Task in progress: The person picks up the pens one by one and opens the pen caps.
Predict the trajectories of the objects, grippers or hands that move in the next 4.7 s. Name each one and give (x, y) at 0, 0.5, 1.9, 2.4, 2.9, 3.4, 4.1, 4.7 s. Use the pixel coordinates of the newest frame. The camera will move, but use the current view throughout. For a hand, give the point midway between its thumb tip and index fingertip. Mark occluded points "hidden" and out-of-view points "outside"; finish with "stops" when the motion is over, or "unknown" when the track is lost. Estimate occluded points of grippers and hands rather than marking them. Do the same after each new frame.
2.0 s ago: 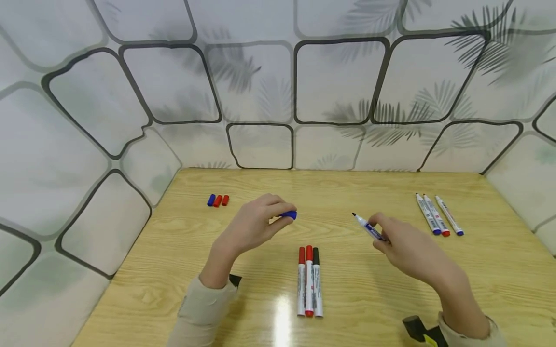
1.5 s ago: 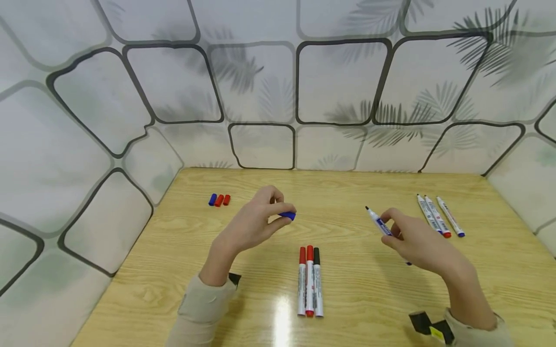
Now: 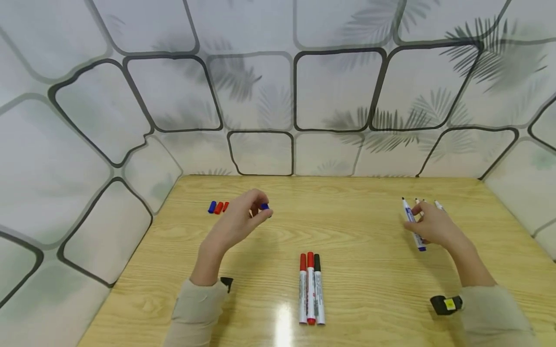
blue marker cap: (264, 206) (232, 191) (209, 206) stops
white marker with blue end: (414, 225) (418, 225) (420, 224) (419, 218) (423, 221) stops
left hand: (271, 209) (234, 190) (208, 204) (203, 200) (206, 200) (201, 200) (206, 198) (207, 196)
right hand: (407, 220) (412, 220) (417, 223) (421, 219) (426, 220) (429, 223) (429, 226) (429, 229)

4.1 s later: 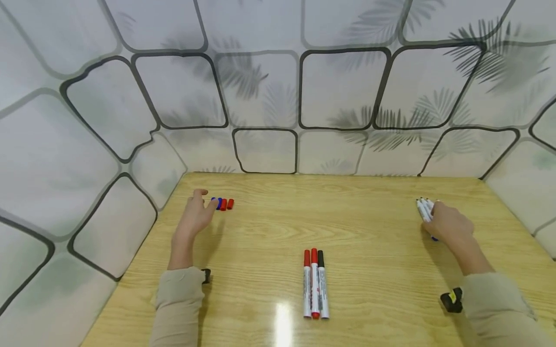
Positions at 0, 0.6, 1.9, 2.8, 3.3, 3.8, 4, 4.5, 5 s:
white marker with black tip: (323, 286) (323, 286) (323, 286) (323, 286) (323, 286) (329, 291) (337, 288) (342, 276) (340, 256)
black marker cap: (321, 258) (321, 258) (321, 258) (321, 258) (321, 258) (326, 262) (324, 260) (325, 253) (322, 236)
left hand: (212, 194) (213, 192) (221, 190) (242, 193) (249, 196) (259, 199) (260, 200) (260, 201) (265, 202)
right hand: (431, 224) (431, 227) (363, 225) (322, 254) (315, 283) (318, 295) (325, 294) (335, 278) (338, 261)

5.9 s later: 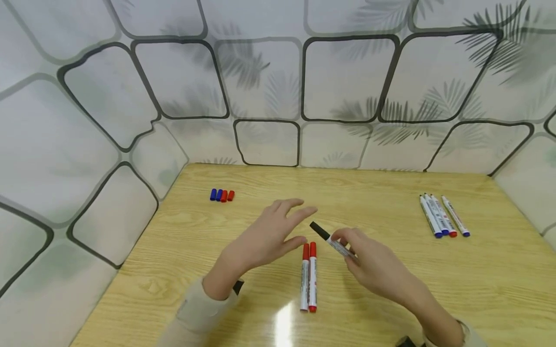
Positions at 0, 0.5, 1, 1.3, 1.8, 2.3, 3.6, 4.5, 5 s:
white marker with black tip: (341, 248) (339, 253) (339, 254) (338, 255) (338, 256) (340, 259) (394, 234) (413, 212) (438, 199)
black marker cap: (320, 230) (321, 246) (323, 247) (324, 248) (326, 252) (328, 256) hidden (278, 203) (277, 205)
left hand: (311, 225) (322, 249) (324, 249) (325, 249) (322, 251) (321, 253) unknown
right hand: (338, 248) (337, 254) (336, 254) (332, 254) (335, 258) (342, 262) (398, 242) (417, 219) (437, 204)

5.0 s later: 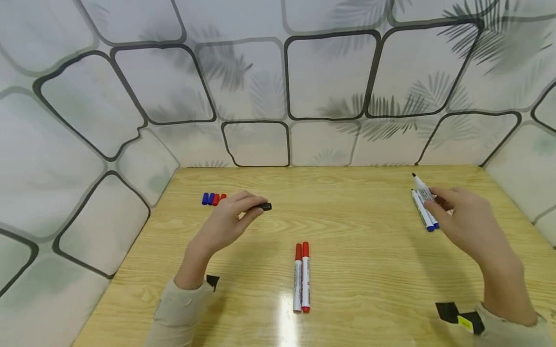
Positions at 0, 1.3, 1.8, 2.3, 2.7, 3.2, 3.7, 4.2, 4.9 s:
white marker with black tip: (426, 193) (416, 207) (417, 214) (416, 213) (415, 213) (415, 214) (413, 216) (417, 214) (417, 213)
black marker cap: (265, 206) (241, 195) (242, 196) (240, 198) (239, 200) (235, 202) (208, 189) (194, 191) (195, 198)
left hand: (266, 209) (249, 194) (245, 197) (244, 199) (240, 204) (233, 205) (208, 194) (195, 189) (196, 196)
right hand: (425, 198) (410, 202) (413, 209) (412, 211) (413, 213) (414, 215) (415, 216) (419, 211) (417, 211)

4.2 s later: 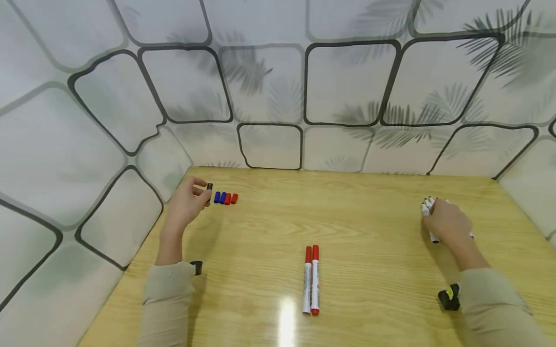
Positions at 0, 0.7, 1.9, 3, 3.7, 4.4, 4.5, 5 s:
black marker cap: (209, 189) (208, 196) (214, 196) stops
left hand: (210, 187) (208, 194) (214, 191) (205, 186) (216, 176) (215, 175) (215, 175) (220, 179)
right hand: (431, 219) (429, 219) (414, 212) (371, 222) (326, 249) (312, 290) (312, 292) (317, 293)

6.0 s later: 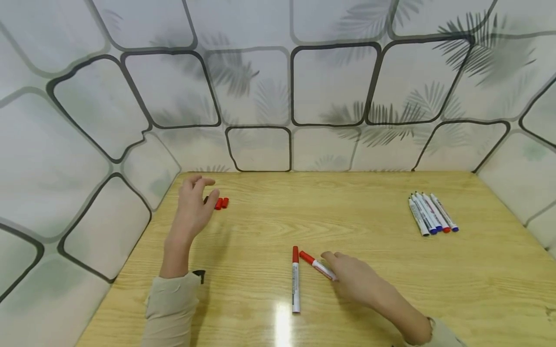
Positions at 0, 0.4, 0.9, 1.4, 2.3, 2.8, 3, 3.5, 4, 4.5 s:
white marker with red end: (325, 272) (330, 259) (340, 248) (338, 249) (330, 260) (328, 259) (329, 257) (330, 260) (365, 247) (364, 238)
red marker cap: (307, 257) (315, 245) (322, 231) (318, 232) (312, 252) (310, 246) (309, 244) (277, 223) (244, 203) (251, 204)
white marker with dark red cap: (295, 280) (301, 280) (310, 280) (305, 281) stops
left hand: (216, 188) (218, 188) (228, 187) (270, 203) (314, 254) (311, 251) (311, 248) (312, 248) (251, 211) (254, 209)
right hand: (327, 268) (335, 257) (344, 249) (339, 250) (333, 261) (325, 261) (327, 261) (329, 265) (362, 255) (360, 246)

